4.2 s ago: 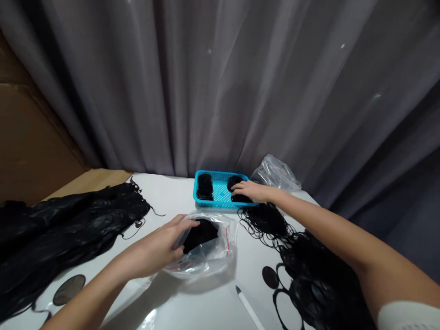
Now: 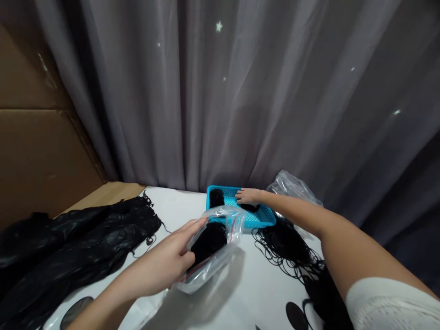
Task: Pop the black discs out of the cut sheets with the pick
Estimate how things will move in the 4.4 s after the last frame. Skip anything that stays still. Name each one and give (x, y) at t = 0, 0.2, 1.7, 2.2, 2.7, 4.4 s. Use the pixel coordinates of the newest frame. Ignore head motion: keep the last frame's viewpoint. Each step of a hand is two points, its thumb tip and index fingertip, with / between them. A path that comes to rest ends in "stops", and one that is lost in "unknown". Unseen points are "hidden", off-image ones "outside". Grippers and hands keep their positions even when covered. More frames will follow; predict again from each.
clear zip bag of black rings: (210, 246) (211, 247) (192, 266) (194, 249) (201, 256) (169, 194)
left hand: (190, 256)/(208, 218) (191, 255)/(210, 218) (181, 238)/(191, 206) (177, 237)/(188, 206) (182, 254)/(199, 214) (151, 186)/(159, 190)

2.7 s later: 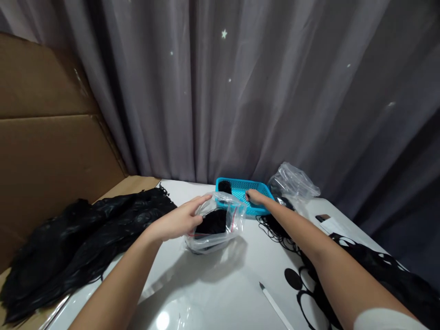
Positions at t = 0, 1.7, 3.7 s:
clear zip bag of black rings: (214, 225) (185, 181) (206, 177)
clear zip bag of black rings: (294, 184) (295, 185) (252, 250)
left hand: (201, 223)/(211, 196) (170, 175)/(177, 178) (227, 254)/(242, 239)
right hand: (240, 199)/(245, 200) (306, 171)/(308, 168) unknown

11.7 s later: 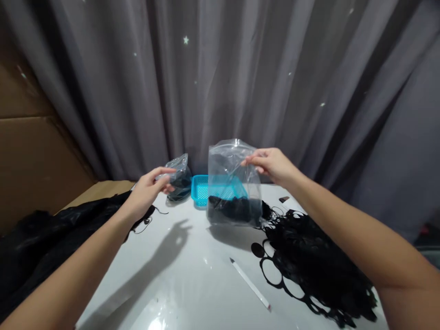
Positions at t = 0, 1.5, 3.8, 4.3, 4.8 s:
clear zip bag of black rings: (234, 186) (253, 179) stops
white pick tool: (250, 282) hidden hidden (285, 243) (276, 254)
black cut sheet: hidden hidden (59, 240) (181, 231) (185, 232)
black disc with ring rim: hidden hidden hidden (252, 235) (226, 235)
left hand: (174, 176)/(175, 172) (131, 224)/(127, 220) (75, 223)/(68, 224) (198, 247)/(197, 246) (228, 236)/(232, 233)

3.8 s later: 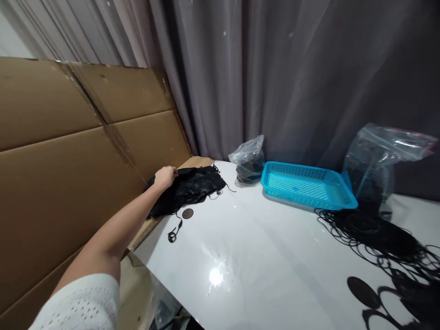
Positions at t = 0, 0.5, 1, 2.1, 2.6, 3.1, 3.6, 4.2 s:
white pick tool: hidden outside (418, 285) (386, 272) (383, 273) (363, 281) (354, 284) (364, 279)
black cut sheet: (172, 181) (236, 203) (237, 209) stops
black disc with ring rim: hidden (345, 250) (296, 230) (301, 233) (301, 236) (299, 236) (304, 236) (298, 239)
left hand: (179, 173)/(176, 173) (257, 226)/(257, 225) (300, 233)/(306, 232) (303, 239)/(301, 234) (304, 240)/(300, 222) (303, 242)/(300, 225) (303, 245)/(299, 224) (301, 243)/(295, 218)

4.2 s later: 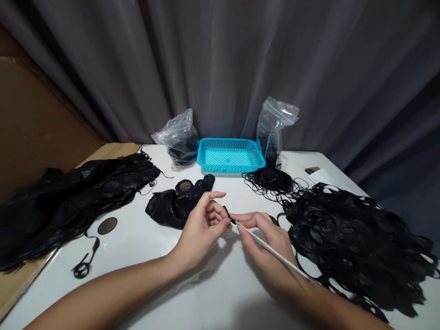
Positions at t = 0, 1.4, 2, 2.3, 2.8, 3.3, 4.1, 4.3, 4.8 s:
white pick tool: (275, 254) (286, 242) (364, 245) (358, 247) (362, 252) (363, 250) (321, 253) (309, 254) (207, 187)
black cut sheet: (176, 204) (176, 204) (176, 204) (176, 204) (176, 204) (176, 204) (176, 204) (176, 204) (185, 211)
black disc with ring rim: (230, 216) (237, 208) (218, 146) (218, 150) (219, 157) (213, 154) (208, 155) stops
left hand: (233, 219)/(226, 197) (230, 207)/(226, 187) (223, 143)/(222, 141) (219, 145)/(216, 142) (221, 158)/(218, 157) (220, 154)/(215, 153) (186, 179)/(184, 177) (185, 188)/(181, 186) (193, 186)/(191, 178)
right hand: (242, 228)/(242, 234) (260, 212)/(256, 217) (347, 226)/(342, 225) (341, 226)/(335, 224) (343, 226)/(342, 227) (343, 225)/(342, 226) unknown

